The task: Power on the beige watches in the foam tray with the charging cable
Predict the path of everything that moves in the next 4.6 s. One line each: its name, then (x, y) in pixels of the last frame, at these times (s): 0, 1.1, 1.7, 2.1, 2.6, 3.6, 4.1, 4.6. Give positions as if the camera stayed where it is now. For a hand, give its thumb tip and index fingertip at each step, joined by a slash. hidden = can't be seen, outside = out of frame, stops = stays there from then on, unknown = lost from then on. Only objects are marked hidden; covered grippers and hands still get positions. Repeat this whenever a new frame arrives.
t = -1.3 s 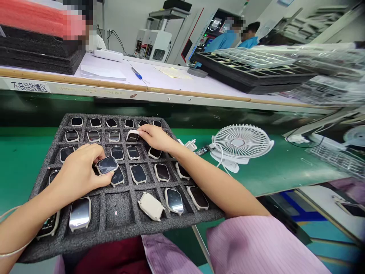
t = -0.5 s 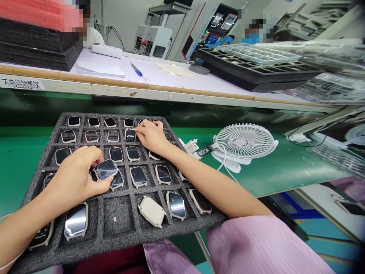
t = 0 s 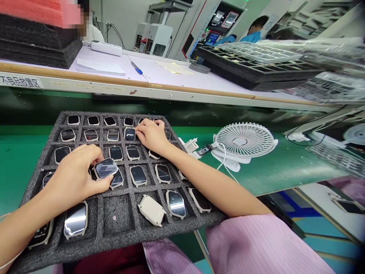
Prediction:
beige smartwatch: (106, 168) (107, 168) (108, 170) (110, 175) (112, 176) (115, 168) (114, 171) (113, 163)
white charging cable: hidden (166, 189) hidden hidden hidden (156, 178) (260, 156) (231, 193)
left hand: (108, 171)/(99, 168) (109, 172)/(99, 167) (109, 174)/(100, 170) (112, 177)/(104, 174) (113, 176)/(106, 174) (116, 173)/(115, 160) (116, 178)/(115, 163) (112, 166)/(115, 156)
right hand: (138, 131)/(134, 134) (168, 180)/(162, 186) (163, 196)/(161, 207) (156, 193)/(156, 203) (156, 193)/(154, 201) (162, 175)/(160, 179) (253, 156)/(246, 155) (200, 166)/(194, 165)

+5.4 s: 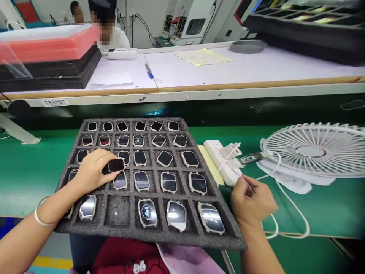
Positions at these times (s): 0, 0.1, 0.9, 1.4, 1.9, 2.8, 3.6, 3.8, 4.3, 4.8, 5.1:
beige smartwatch: (116, 165) (118, 168) (113, 175) (123, 153) (125, 160) (126, 157) (130, 154) stops
white charging cable: (246, 183) (249, 186) (212, 172) (143, 146) (143, 152) (152, 141) (149, 147) stops
left hand: (118, 167)/(117, 160) (119, 172)/(118, 165) (110, 177)/(107, 173) (123, 152)/(118, 151) (126, 158)/(121, 156) (125, 161)/(122, 155) (129, 155)/(134, 145) (129, 155)/(135, 143) (129, 155)/(135, 144) stops
right hand: (239, 177)/(237, 178) (236, 178)/(236, 182) (222, 166)/(205, 166) (130, 148)/(130, 152) (129, 155)/(133, 159) (134, 144)/(144, 149) (132, 150)/(141, 154) (134, 151)/(140, 154) (130, 150)/(140, 154) (131, 150)/(140, 155) (135, 151)/(141, 155)

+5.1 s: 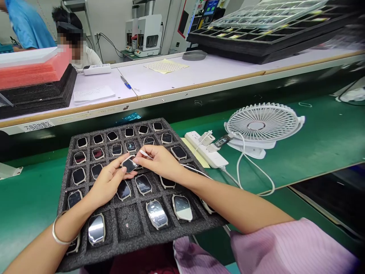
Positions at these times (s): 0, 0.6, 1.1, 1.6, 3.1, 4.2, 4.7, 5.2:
beige smartwatch: (129, 164) (126, 164) (192, 123) hidden (197, 155) stops
white charging cable: (145, 154) (140, 155) (225, 119) (245, 179) (254, 192) (344, 239) (239, 189) (248, 193)
left hand: (132, 166)/(132, 153) (130, 164)/(126, 157) (138, 174)/(132, 158) (139, 171)/(130, 163) unknown
right hand: (133, 159)/(139, 162) (133, 159)/(133, 163) (198, 124)/(199, 122) (203, 151)/(199, 148) (296, 175)/(288, 173) (364, 232)/(357, 211) (199, 153)/(196, 152) (205, 164)/(203, 166)

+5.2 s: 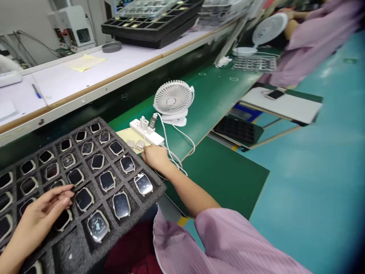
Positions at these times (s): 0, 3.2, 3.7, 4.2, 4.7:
dark foam watch tray: (71, 194) (72, 223) (86, 218) stops
beige smartwatch: (121, 205) (121, 205) (121, 205) (121, 205) (5, 202)
beige smartwatch: (143, 184) (143, 184) (143, 184) (66, 194) outside
white charging cable: (176, 161) (76, 169) stops
left hand: (70, 196)/(71, 188) outside outside outside outside
right hand: (144, 151)/(144, 153) (115, 154)/(104, 160) (117, 159)/(114, 159) (11, 208)/(18, 200) (9, 204)/(13, 194)

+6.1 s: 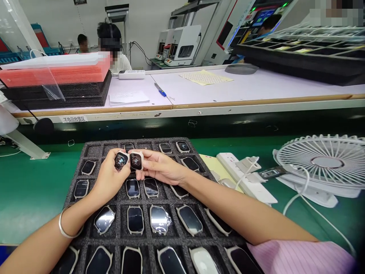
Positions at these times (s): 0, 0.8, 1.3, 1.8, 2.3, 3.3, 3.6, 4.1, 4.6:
beige smartwatch: (136, 161) (137, 162) (137, 161) (137, 161) (137, 160) (137, 156) (141, 155) stops
left hand: (130, 162)/(124, 153) (129, 162)/(125, 154) (130, 162)/(125, 154) (130, 161)/(124, 154) (129, 162)/(123, 154) (131, 157)/(124, 150) (126, 152)/(125, 147) (129, 160)/(125, 151) (130, 161)/(127, 152)
right hand: (141, 163)/(127, 154) (143, 164)/(128, 154) (143, 165)/(128, 155) (143, 163)/(128, 154) (144, 163)/(129, 154) (142, 157)/(132, 149) (141, 156)/(136, 149) stops

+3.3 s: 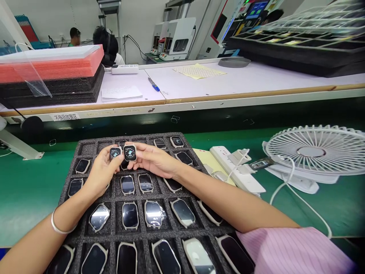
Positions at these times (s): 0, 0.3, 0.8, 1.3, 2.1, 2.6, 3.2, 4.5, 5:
beige smartwatch: (115, 155) (119, 155) (120, 156) (120, 157) (121, 156) (123, 158) (122, 158) (118, 154) (120, 155)
right hand: (134, 154)/(125, 146) (134, 153)/(130, 146) (134, 159)/(129, 147) (132, 157)/(129, 148) (132, 161)/(130, 148) (131, 157)/(130, 150) (132, 159)/(129, 149) stops

